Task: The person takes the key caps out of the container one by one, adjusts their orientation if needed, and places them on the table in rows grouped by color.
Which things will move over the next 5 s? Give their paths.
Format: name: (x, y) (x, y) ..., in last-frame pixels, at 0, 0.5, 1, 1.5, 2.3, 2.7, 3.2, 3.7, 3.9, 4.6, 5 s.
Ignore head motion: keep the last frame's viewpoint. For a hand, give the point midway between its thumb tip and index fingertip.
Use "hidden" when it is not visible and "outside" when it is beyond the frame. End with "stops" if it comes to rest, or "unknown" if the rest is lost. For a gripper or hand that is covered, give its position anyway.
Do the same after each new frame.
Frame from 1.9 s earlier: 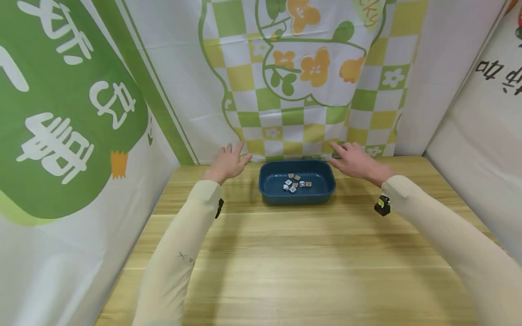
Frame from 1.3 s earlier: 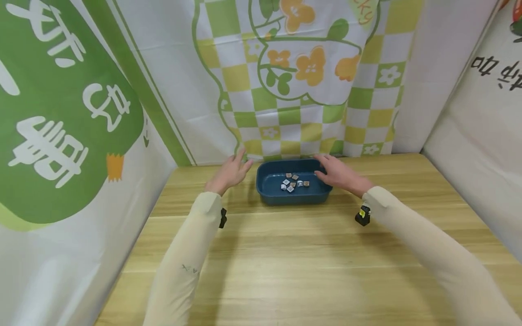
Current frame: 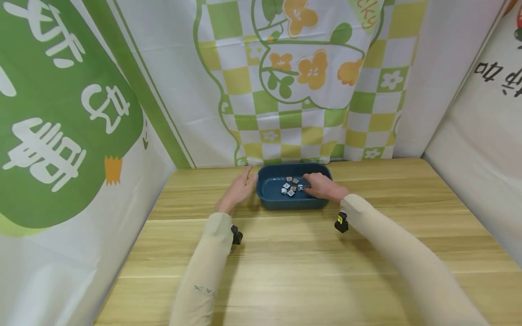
beige key cap: hidden hidden hidden hidden (306, 183) (305, 181) (306, 185) (307, 188) (306, 191) (299, 204) (296, 210)
left hand: (248, 169) (251, 174) (256, 177) stops
right hand: (295, 183) (294, 187) (294, 187) (296, 188) (298, 184) (297, 181) (298, 187) (299, 191) (299, 192) (293, 206) (290, 211)

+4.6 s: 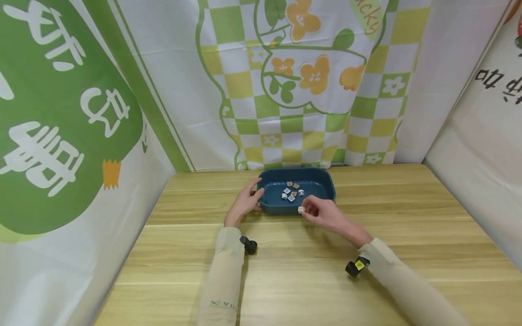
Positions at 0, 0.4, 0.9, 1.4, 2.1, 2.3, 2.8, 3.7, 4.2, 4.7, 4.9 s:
beige key cap: (301, 209) (298, 215) (294, 222) (290, 230) (288, 237) stops
right hand: (294, 211) (291, 216) (287, 224) (284, 231) (282, 237) (282, 238) (282, 238) (285, 218) (284, 205) (285, 194) (285, 192)

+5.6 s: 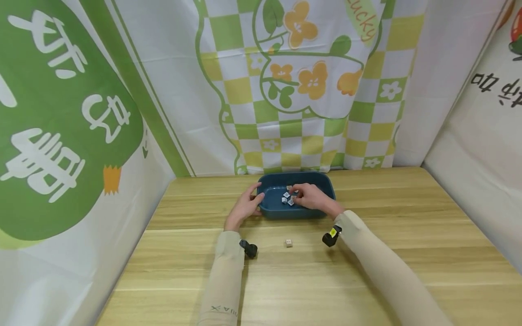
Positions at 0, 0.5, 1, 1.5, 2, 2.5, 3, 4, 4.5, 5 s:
beige key cap: hidden hidden hidden hidden hidden (294, 195) (294, 192) (299, 190) (303, 194) (303, 200)
right hand: (284, 196) (284, 198) (283, 197) (283, 198) (283, 197) (288, 196) (286, 192) (290, 192) (293, 196) (294, 202)

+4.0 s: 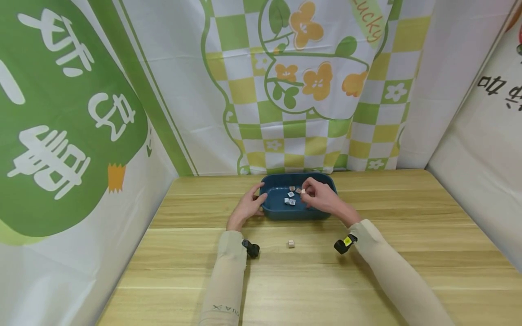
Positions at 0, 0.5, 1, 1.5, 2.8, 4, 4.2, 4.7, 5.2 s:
beige key cap: (303, 191) (306, 195) (307, 201) (307, 210) (303, 226) (301, 242) stops
right hand: (293, 193) (296, 196) (297, 202) (297, 211) (295, 226) (293, 242) (294, 242) (294, 242) (295, 238)

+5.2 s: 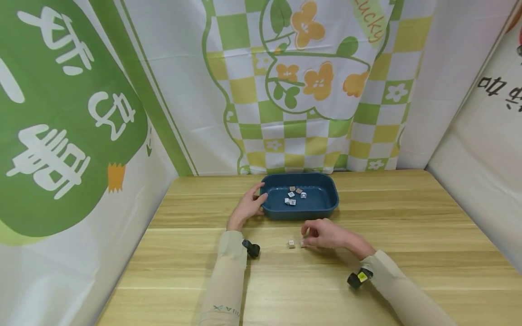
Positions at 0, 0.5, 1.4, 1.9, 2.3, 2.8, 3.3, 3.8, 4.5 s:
right hand: (295, 238) (295, 224) (291, 199) (289, 193) (289, 189) stops

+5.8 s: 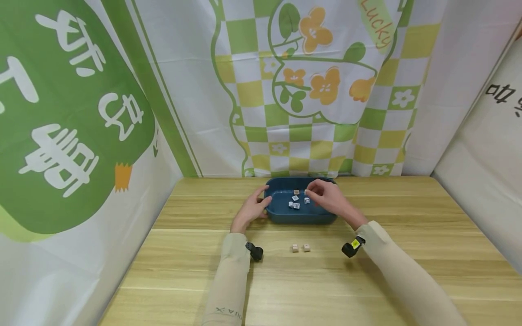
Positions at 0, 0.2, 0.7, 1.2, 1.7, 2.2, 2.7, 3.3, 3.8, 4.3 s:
beige key cap: (307, 192) (309, 194) (313, 203) (316, 214) (315, 231) (316, 243) (317, 247) stops
right hand: (297, 192) (300, 194) (304, 203) (307, 215) (306, 231) (306, 242) (308, 244) (308, 244) (307, 231) (300, 216)

